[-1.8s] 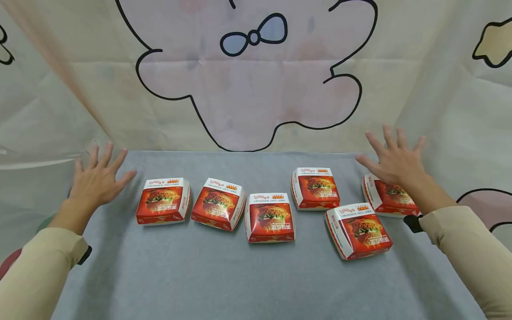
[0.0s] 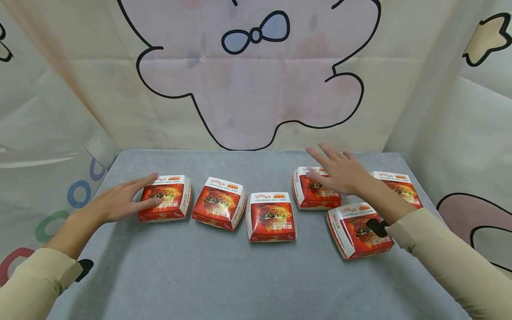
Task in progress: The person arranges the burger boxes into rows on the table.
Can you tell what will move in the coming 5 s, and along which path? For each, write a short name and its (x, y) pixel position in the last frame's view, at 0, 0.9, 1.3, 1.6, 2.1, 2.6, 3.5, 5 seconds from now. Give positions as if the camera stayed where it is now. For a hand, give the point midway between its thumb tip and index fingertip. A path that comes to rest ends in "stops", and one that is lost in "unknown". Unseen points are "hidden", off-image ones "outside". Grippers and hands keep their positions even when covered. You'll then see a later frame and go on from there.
red and white burger box: (165, 198) (170, 188) (173, 182) (176, 178) (181, 173) (187, 169) (198, 166) (218, 161)
left hand: (160, 189) (164, 179) (167, 173) (168, 169) (174, 163) (179, 160) (187, 156) (206, 154)
right hand: (312, 162) (290, 164) unknown

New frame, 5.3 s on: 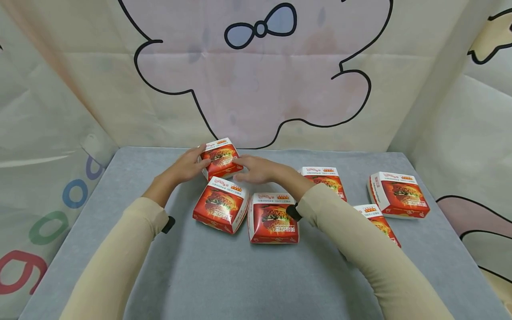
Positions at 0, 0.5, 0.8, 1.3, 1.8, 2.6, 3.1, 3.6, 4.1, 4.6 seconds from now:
left hand: (210, 151) (210, 151) (211, 154) (209, 159) (210, 161) (214, 165) (216, 166) (217, 157) (214, 155) (216, 161)

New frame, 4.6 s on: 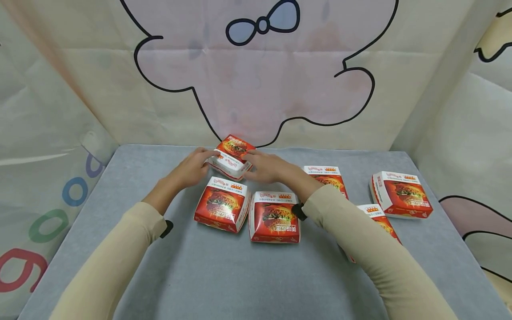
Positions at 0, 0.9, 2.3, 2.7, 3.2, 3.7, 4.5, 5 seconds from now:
left hand: (217, 159) (218, 162) (221, 164) (220, 163) (216, 168) (220, 191) (221, 197) (222, 199)
right hand: (244, 166) (245, 160) (247, 158) (246, 160) (244, 167) (239, 193) (240, 208) (240, 207)

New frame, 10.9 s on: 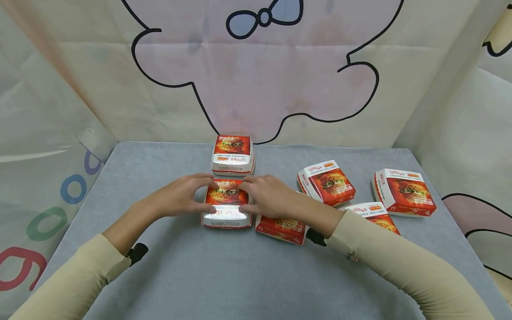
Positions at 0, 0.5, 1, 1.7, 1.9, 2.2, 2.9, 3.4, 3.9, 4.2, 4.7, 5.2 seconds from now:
red and white burger box: (282, 217) (282, 217) (282, 217) (282, 217) (282, 217) (282, 217) (284, 215) (287, 211) (287, 209) stops
left hand: (219, 202) (219, 199) (220, 197) (231, 196) (241, 200) (258, 213) (282, 220) (284, 218) (284, 215) (284, 214) (283, 211) (290, 217)
right hand: (241, 200) (242, 199) (242, 197) (255, 196) (266, 199) (282, 204) (298, 208) (299, 204) (299, 200) unknown

